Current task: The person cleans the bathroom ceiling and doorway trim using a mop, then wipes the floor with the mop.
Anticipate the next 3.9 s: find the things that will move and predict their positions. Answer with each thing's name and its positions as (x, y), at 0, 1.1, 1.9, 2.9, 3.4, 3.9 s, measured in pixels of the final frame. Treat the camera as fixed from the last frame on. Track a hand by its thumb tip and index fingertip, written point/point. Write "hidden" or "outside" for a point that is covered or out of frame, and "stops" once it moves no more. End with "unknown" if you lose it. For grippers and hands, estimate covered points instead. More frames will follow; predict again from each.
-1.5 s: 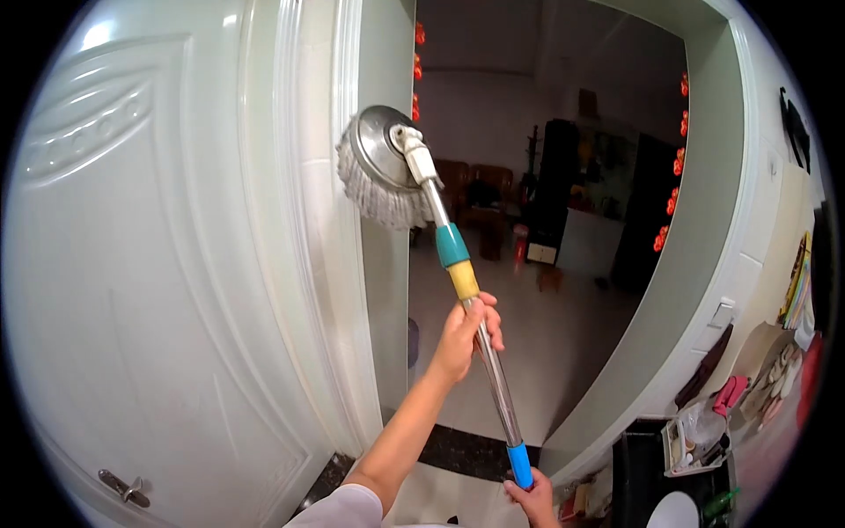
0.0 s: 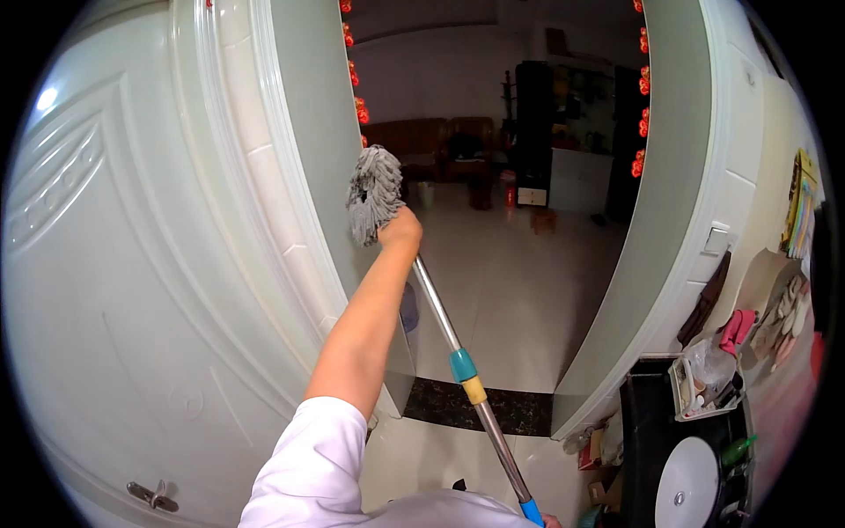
spin mop with steel pole and gray head: (481, 407) (493, 449) (492, 466) (466, 271) (358, 107) (304, 40)
left hand: (404, 218)/(395, 211) (439, 328)/(426, 320) (447, 353)/(431, 340) (412, 111)/(383, 98) (365, 82)/(333, 66) (304, 13)/(307, 6)
right hand: (523, 524)/(527, 512) outside outside (520, 477)/(525, 476) (466, 433)/(480, 412) (484, 485)/(489, 476)

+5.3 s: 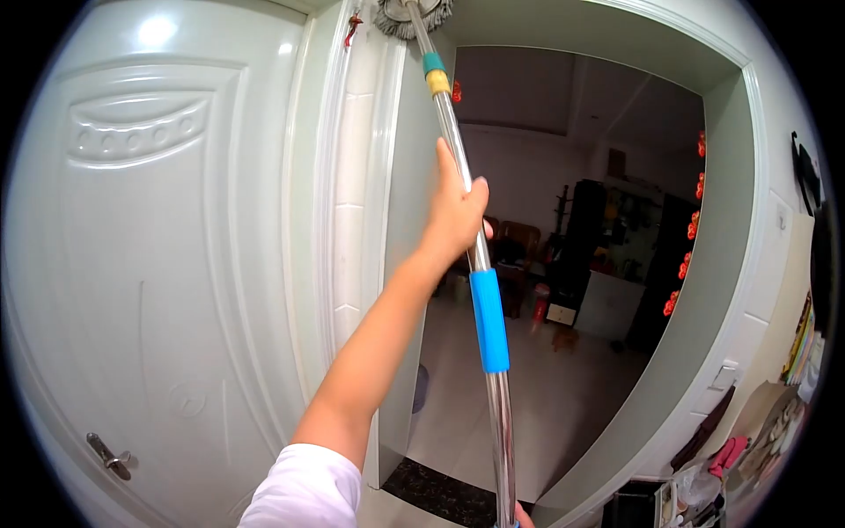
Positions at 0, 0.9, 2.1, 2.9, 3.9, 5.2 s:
spin mop with steel pole and gray head: (458, 152) (440, 131) (454, 167) (456, 172) (432, 108) (445, 131)
left hand: (482, 184)/(445, 144) (464, 154)/(438, 126) (486, 211)/(445, 169) (488, 220)/(450, 178) (460, 126)/(451, 118) (490, 220)/(445, 174)
right hand: outside/(510, 496) (504, 514)/(510, 481) outside/(539, 510) outside/(526, 506) outside/(494, 511) (491, 513)/(515, 486)

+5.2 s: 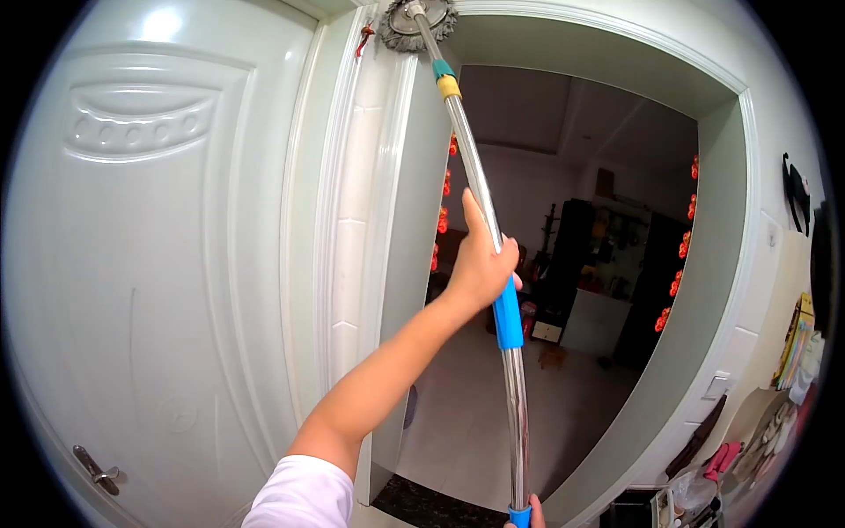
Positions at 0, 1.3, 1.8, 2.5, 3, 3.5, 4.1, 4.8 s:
spin mop with steel pole and gray head: (469, 152) (545, 160) (522, 155) (491, 150) (475, 214) (461, 265) (527, 159) (720, 233)
left hand: (511, 243)/(465, 195) (586, 259)/(571, 228) unknown
right hand: (505, 526)/(525, 499) outside unknown

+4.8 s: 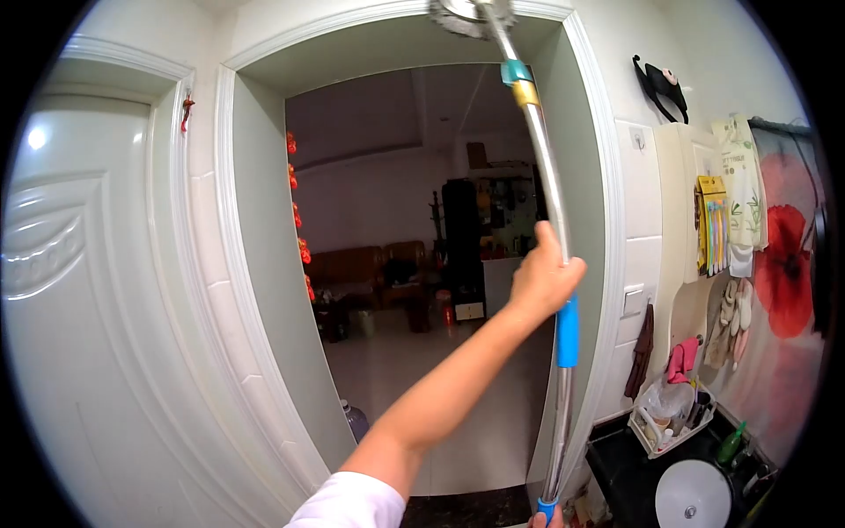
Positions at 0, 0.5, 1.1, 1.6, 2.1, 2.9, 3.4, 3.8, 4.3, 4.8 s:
spin mop with steel pole and gray head: (547, 161) (555, 179) (516, 165) (618, 169) (635, 184) (645, 190) (626, 187) (576, 186) (622, 175) (611, 164)
left hand: (572, 260)/(551, 242) (577, 282)/(557, 257) (570, 264)/(553, 230) (643, 258)/(625, 240) (653, 268)/(635, 248) (661, 277)/(641, 260) (645, 281)/(625, 264) (614, 289)/(598, 262) (658, 272)/(640, 256) (649, 253)/(628, 236)
right hand: (536, 510)/(536, 503) (521, 527)/(517, 517) (560, 517)/(564, 510) (582, 511)/(581, 504) (587, 510)/(584, 505) (596, 511)/(588, 506) (580, 520)/(571, 518) outside/(556, 521) outside/(590, 527) (599, 525)/(597, 521)

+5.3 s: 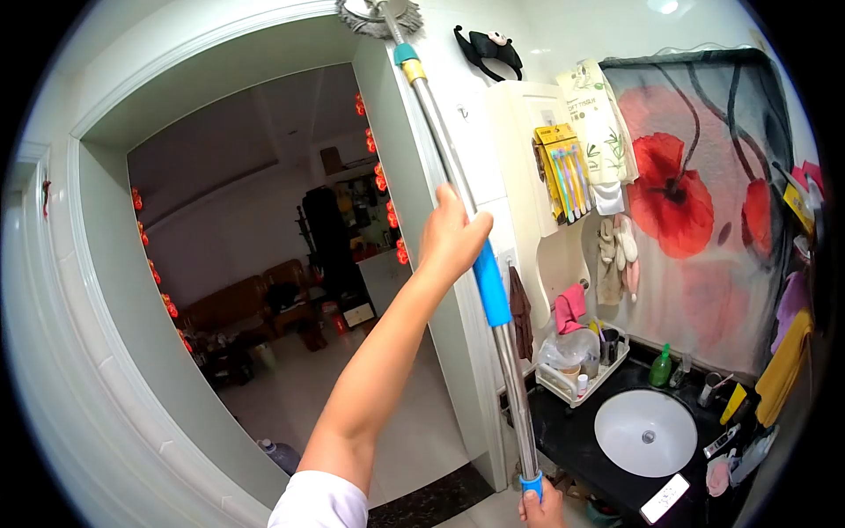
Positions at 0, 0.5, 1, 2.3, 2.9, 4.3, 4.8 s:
spin mop with steel pole and gray head: (440, 132) (424, 143) (461, 108) (448, 88) (456, 142) (501, 65) (479, 143)
left hand: (480, 215)/(452, 207) (469, 226)/(445, 216) (495, 170)/(454, 158) (503, 246)/(454, 181) (533, 340)/(481, 276) (574, 220)/(543, 171) (545, 244)/(519, 241)
right hand: (527, 489)/(524, 480) (528, 492)/(530, 481) (525, 443)/(516, 454) (514, 430)/(513, 436) (530, 496)/(532, 489) (569, 436)/(571, 413) (550, 509)/(551, 492)

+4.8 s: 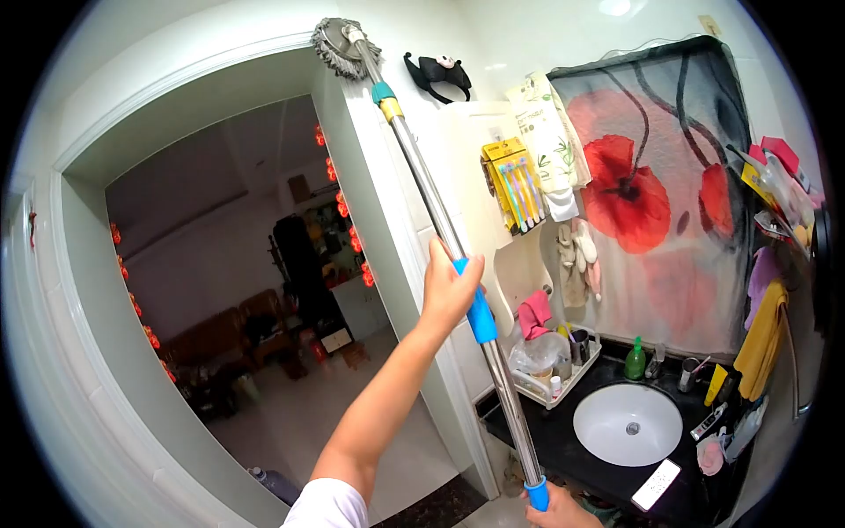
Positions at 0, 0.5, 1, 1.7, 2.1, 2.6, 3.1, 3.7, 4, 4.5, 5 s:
spin mop with steel pole and gray head: (417, 169) (457, 289) (418, 194) (433, 228) (412, 164) (444, 250) (416, 173) (286, 197) (251, 209) (372, 167) (274, 208)
left hand: (482, 255)/(459, 255) (512, 388)/(490, 379) (464, 262)/(422, 228) (475, 297)/(427, 257) (454, 224)/(401, 188) (494, 323)/(446, 284) (458, 238)/(407, 200) (347, 254)/(293, 219) (313, 258)/(261, 227) (411, 241)/(357, 199) (307, 293)/(257, 250)
right hand: (528, 505)/(527, 488) outside (535, 479)/(544, 473) (545, 492)/(550, 485) (534, 461)/(541, 455) (557, 501)/(562, 493) (535, 463)/(539, 446) (510, 466)/(511, 445) (501, 467)/(503, 448) (506, 483)/(507, 471) (463, 508)/(467, 501)

